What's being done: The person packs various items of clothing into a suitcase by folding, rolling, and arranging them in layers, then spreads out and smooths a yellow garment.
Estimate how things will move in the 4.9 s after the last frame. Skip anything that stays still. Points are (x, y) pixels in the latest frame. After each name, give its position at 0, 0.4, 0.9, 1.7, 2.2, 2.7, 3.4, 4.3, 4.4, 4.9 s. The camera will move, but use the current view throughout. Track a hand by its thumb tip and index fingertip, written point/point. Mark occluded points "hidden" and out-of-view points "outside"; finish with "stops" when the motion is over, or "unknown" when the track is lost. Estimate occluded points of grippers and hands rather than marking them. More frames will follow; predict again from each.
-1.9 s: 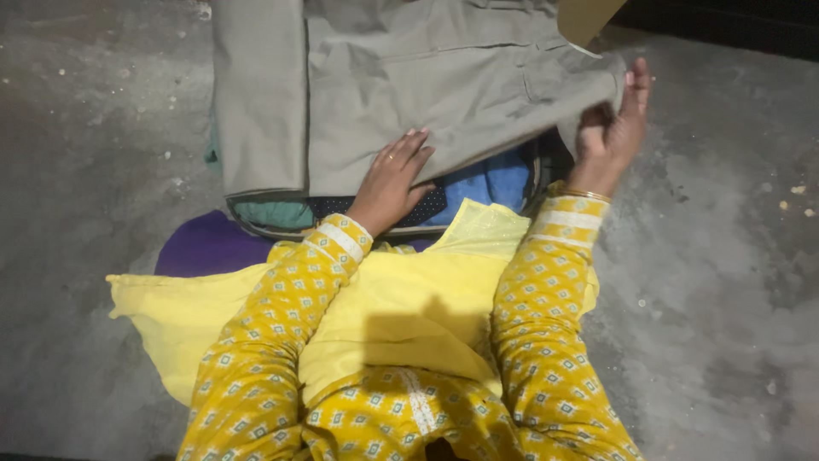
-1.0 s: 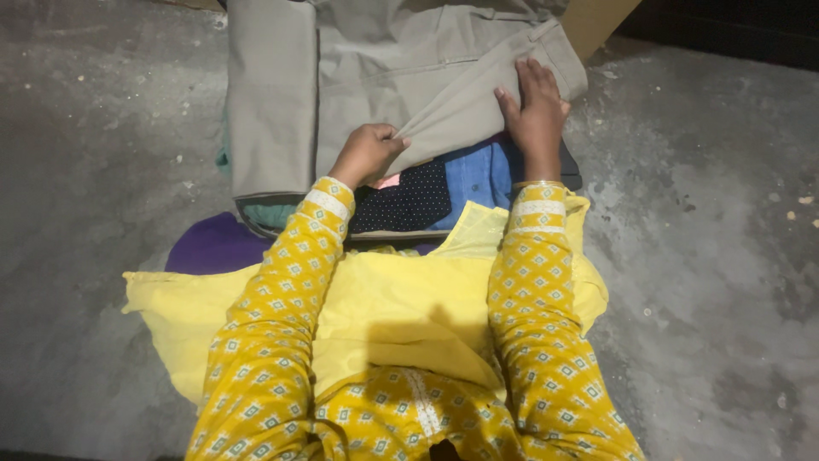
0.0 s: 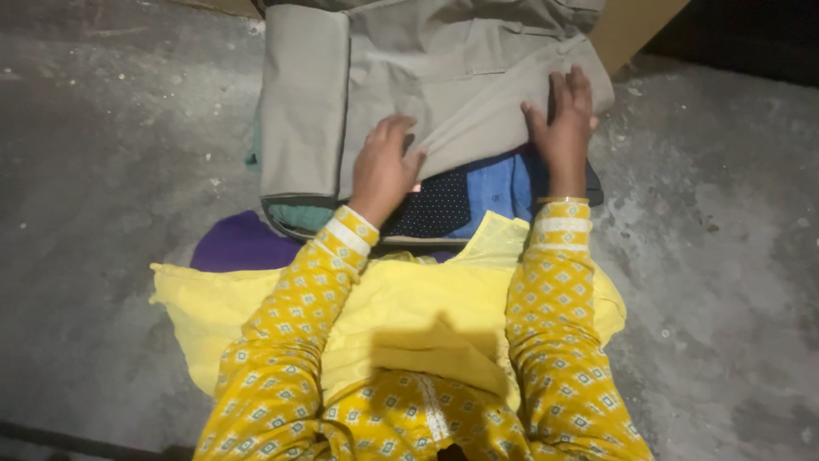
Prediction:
grey-beige trousers: (422, 96) (436, 93) (439, 99) (430, 103) (426, 105) (430, 97) (434, 97) (440, 96) stops
left hand: (423, 152)/(411, 120) (473, 173)/(459, 101) (469, 169)/(468, 107) (451, 191)/(461, 172) (483, 153)/(473, 88) (482, 152)/(471, 87) (480, 147)/(471, 81) (480, 145)/(472, 83) (481, 144)/(472, 81) (488, 144)/(473, 80)
right hand: (526, 109)/(555, 77) (476, 130)/(487, 93) (595, 138)/(621, 77) (586, 171)/(587, 140) (611, 41)/(639, 26) (612, 21)/(624, 7) (475, 83)/(494, 49) (478, 101)/(503, 67) (477, 100)/(501, 65) (619, 82)/(622, 66)

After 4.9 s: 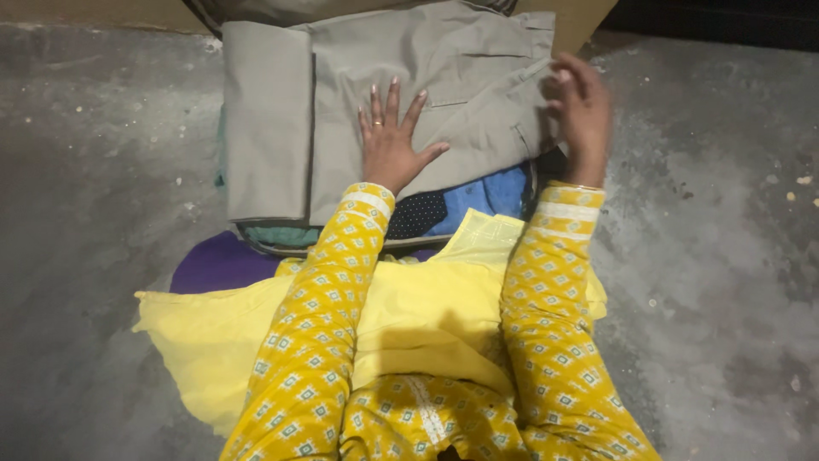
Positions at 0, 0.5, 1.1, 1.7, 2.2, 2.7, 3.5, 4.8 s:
grey-beige trousers: (390, 106) (391, 110) (389, 111) (388, 110) (392, 112) (393, 111) (389, 110) (308, 126)
left hand: (447, 151)/(424, 91) (448, 151)/(425, 92) (447, 152)/(425, 92) (448, 152)/(424, 92) (447, 153)/(423, 93) (448, 153)/(425, 94) (443, 151)/(419, 95) (364, 162)/(350, 126)
right hand: (561, 77)/(562, 62) (567, 118)/(569, 114) (566, 117)/(570, 116) (556, 124)/(577, 110) (629, 100)/(655, 67) (562, 102)/(558, 112) (551, 110)/(554, 93) (364, 107)/(358, 71)

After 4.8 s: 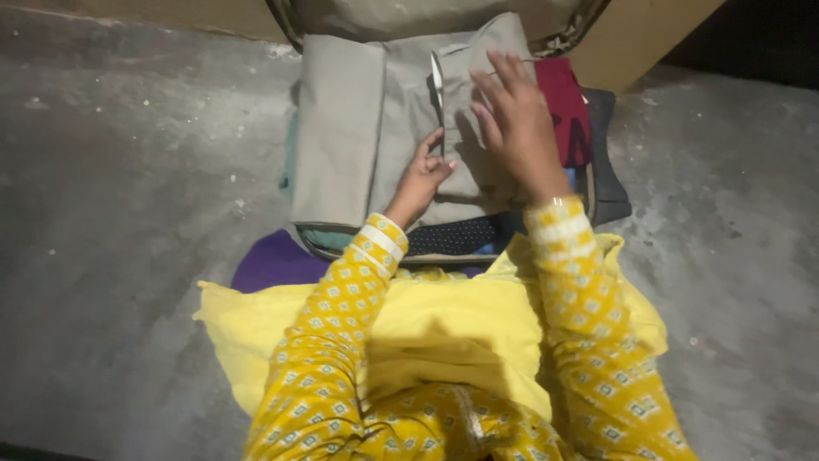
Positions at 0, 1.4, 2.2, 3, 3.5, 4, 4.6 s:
left hand: (454, 164)/(442, 129) (375, 133)/(337, 88) (321, 122)/(265, 85) (346, 123)/(297, 85) (432, 178)/(413, 128) (475, 209)/(465, 148) (473, 211)/(466, 154)
right hand: (476, 111)/(476, 76) (445, 103)/(463, 64) (441, 103)/(458, 68) (447, 107)/(462, 72) (458, 116)/(469, 79) (476, 112)/(480, 82) (525, 117)/(537, 106)

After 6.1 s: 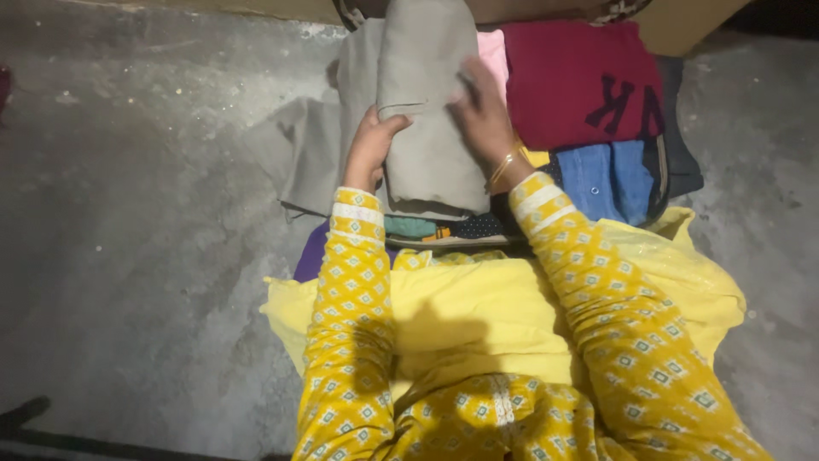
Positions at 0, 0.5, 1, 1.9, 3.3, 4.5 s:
grey-beige trousers: (416, 113) (420, 113) (455, 103) (472, 105) stops
left hand: (405, 119)/(403, 104) (400, 109)/(398, 104) (413, 102)/(422, 89) (504, 154)/(479, 113) (486, 132)/(473, 110) (503, 149)/(467, 111)
right hand: (455, 101)/(470, 65) (465, 84)/(457, 87) (516, 66)/(522, 10) (480, 44)/(496, 8) (509, 202)/(510, 149) (568, 211)/(567, 166)

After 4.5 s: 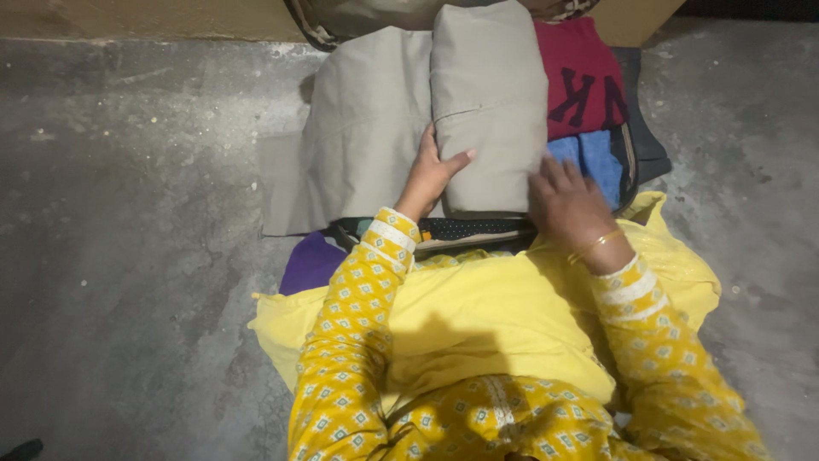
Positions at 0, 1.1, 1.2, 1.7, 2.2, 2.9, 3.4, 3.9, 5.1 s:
left hand: (472, 153)/(436, 120) (489, 201)/(445, 137) (478, 176)/(445, 143) (457, 150)/(443, 118) (459, 150)/(453, 118) (459, 131)/(448, 123) (459, 133)/(457, 122) (459, 133)/(453, 125) (450, 122)/(446, 110)
right hand: (540, 207)/(534, 164) (454, 70)/(473, 36) (452, 95)/(466, 50) (465, 127)/(475, 67) (473, 125)/(472, 81) (472, 128)/(467, 86) (474, 127)/(466, 86) (471, 128)/(467, 94) (463, 104)/(465, 103)

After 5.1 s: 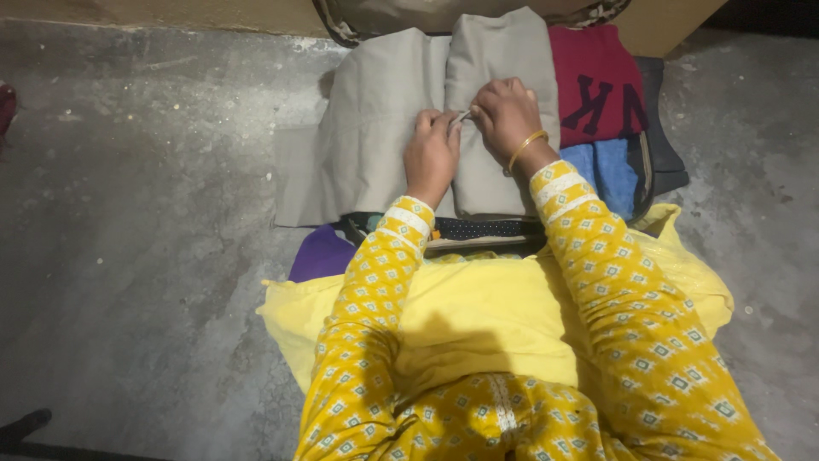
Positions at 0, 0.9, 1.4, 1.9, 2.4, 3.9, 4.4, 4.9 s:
grey-beige trousers: (450, 120) (445, 131) (436, 130) (432, 129) (425, 126) (434, 117) (430, 131) (432, 125)
left hand: (459, 127)/(455, 114) (505, 226)/(490, 149) (358, 120)/(358, 103) (291, 180)/(298, 189) (233, 174)/(236, 159) (394, 137)/(385, 121) (303, 113)/(313, 107) (373, 134)/(365, 111)
right hand: (474, 110)/(475, 109) (450, 70)/(466, 37) (449, 76)/(464, 43) (447, 75)/(460, 44) (453, 73)/(468, 43) (458, 118)/(459, 105) (403, 126)/(404, 79) (391, 157)/(381, 125)

